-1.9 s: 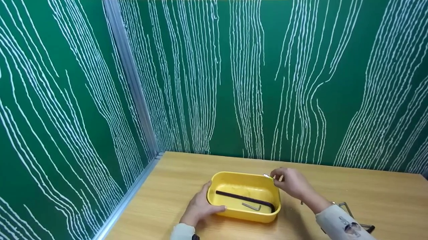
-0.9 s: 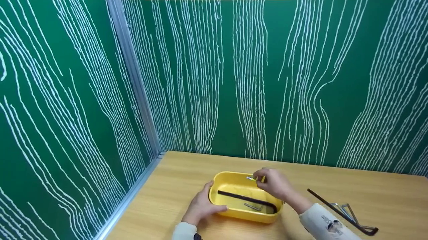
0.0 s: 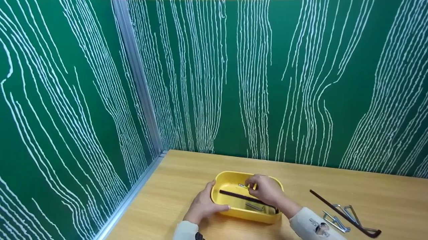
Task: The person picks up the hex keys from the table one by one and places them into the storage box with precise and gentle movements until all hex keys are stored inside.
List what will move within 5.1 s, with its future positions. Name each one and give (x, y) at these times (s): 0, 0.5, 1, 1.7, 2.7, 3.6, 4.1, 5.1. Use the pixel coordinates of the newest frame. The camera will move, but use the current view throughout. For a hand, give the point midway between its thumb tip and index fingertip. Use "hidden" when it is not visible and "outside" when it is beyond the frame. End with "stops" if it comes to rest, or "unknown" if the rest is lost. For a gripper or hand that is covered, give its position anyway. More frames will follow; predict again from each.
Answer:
neon yellow hex key: (253, 187) (252, 191) (252, 194) (251, 200) (252, 202) (252, 202) (258, 203) (258, 203)
right hand: (256, 187) (254, 190) (255, 194) (255, 199) (255, 200) (253, 196) (253, 193) (268, 187)

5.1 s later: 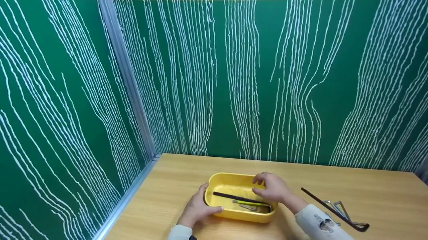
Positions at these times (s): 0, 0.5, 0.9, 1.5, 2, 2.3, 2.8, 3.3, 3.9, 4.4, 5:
right hand: (260, 186) (278, 185) (293, 189) (307, 196) (317, 203) (321, 207) (326, 213) (327, 216) (327, 216) (325, 213) (322, 207)

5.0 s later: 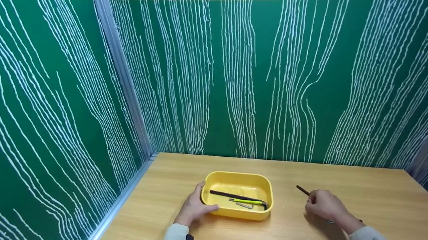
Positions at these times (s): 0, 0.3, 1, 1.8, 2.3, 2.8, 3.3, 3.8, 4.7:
small silver hex key: hidden (305, 198) (293, 191) (276, 186) (261, 187) (250, 191) (241, 198) stops
right hand: (317, 204) (313, 200) (303, 193) (285, 188) (270, 189) (259, 193) (251, 197) (250, 199) (251, 203)

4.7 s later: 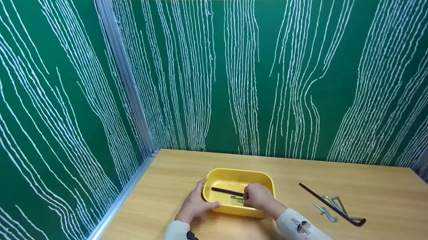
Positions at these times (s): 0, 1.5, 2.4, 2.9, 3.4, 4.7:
right hand: (253, 200) (274, 183) (313, 187) (328, 199) (333, 202) (334, 202)

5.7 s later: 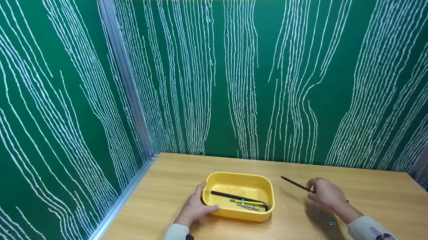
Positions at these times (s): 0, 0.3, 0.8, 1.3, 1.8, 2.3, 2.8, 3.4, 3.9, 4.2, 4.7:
long dark brown hex key: (313, 192) (307, 189) (295, 185) (280, 184) (270, 184) (261, 185) (254, 186) (245, 190) (240, 194) (240, 196) (239, 197)
right hand: (317, 191) (311, 187) (300, 184) (285, 184) (275, 184) (267, 185) (259, 186) (250, 189) (247, 193) (246, 195) (243, 198)

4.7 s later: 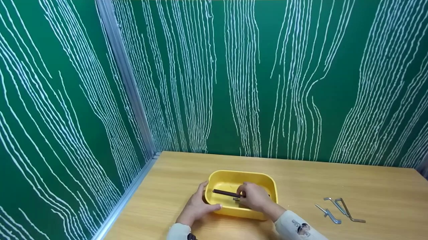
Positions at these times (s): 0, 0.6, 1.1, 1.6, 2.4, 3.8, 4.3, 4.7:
right hand: (246, 197) (247, 198) (249, 198) (248, 198) (248, 199) (246, 192) (250, 188) (258, 183)

